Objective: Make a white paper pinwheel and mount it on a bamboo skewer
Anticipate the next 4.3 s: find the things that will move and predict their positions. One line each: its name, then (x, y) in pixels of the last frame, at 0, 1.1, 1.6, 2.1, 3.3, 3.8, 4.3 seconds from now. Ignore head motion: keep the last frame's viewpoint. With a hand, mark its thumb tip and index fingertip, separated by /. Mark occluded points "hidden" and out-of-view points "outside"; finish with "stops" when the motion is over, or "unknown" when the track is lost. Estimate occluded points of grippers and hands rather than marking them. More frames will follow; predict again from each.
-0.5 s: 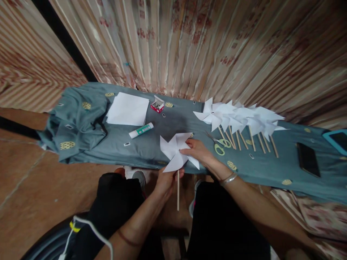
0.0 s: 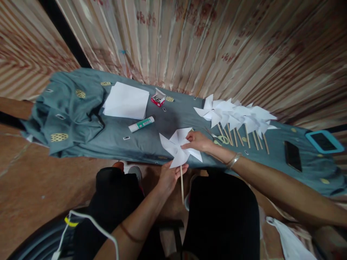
left hand: (181, 164)/(182, 160) (184, 164)/(183, 160) (185, 160)/(184, 161) (185, 161)/(184, 161) (184, 159)/(185, 163) (184, 160)/(185, 161) (189, 156)/(187, 157)
right hand: (181, 148)/(185, 144) (180, 147)/(186, 144) (180, 148)/(185, 144) (180, 147)/(188, 143) (181, 148)/(185, 144) (179, 148)/(184, 145) (190, 135)/(189, 136)

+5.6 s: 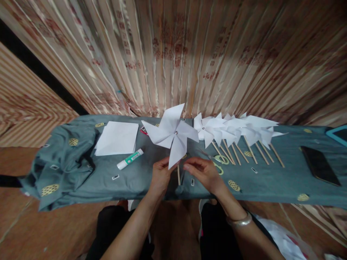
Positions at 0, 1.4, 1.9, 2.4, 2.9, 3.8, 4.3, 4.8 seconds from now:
white paper pinwheel on a bamboo skewer: (176, 134) (184, 140) (180, 137) (194, 144) (186, 140) (187, 141) (189, 143) (185, 143)
left hand: (184, 161)/(181, 160) (184, 164)/(185, 159) (181, 163)/(183, 160) (193, 174)/(191, 171) (188, 167)/(187, 162) (187, 168)/(185, 165) (190, 170)/(189, 166) (190, 169)/(189, 165)
right hand: (185, 165)/(185, 167) (188, 161)/(187, 157) (205, 155)/(199, 159) (214, 145)/(214, 141) (203, 153)/(205, 150) (212, 153)/(211, 153) (208, 153)/(209, 146) (199, 160)/(199, 153)

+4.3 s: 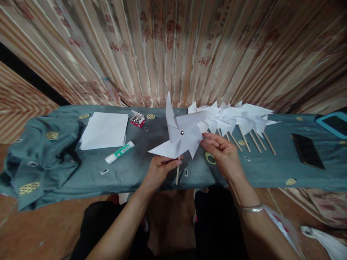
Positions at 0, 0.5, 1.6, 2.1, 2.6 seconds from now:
white paper pinwheel on a bamboo skewer: (182, 134) (177, 133) (167, 126) (190, 116) (193, 117)
left hand: (183, 162)/(182, 157) (182, 160)/(181, 156) (178, 152)/(175, 148) stops
right hand: (201, 143)/(203, 136) (191, 150)/(192, 144) (174, 167)/(173, 166) (191, 148)/(192, 149) (193, 144)/(194, 146)

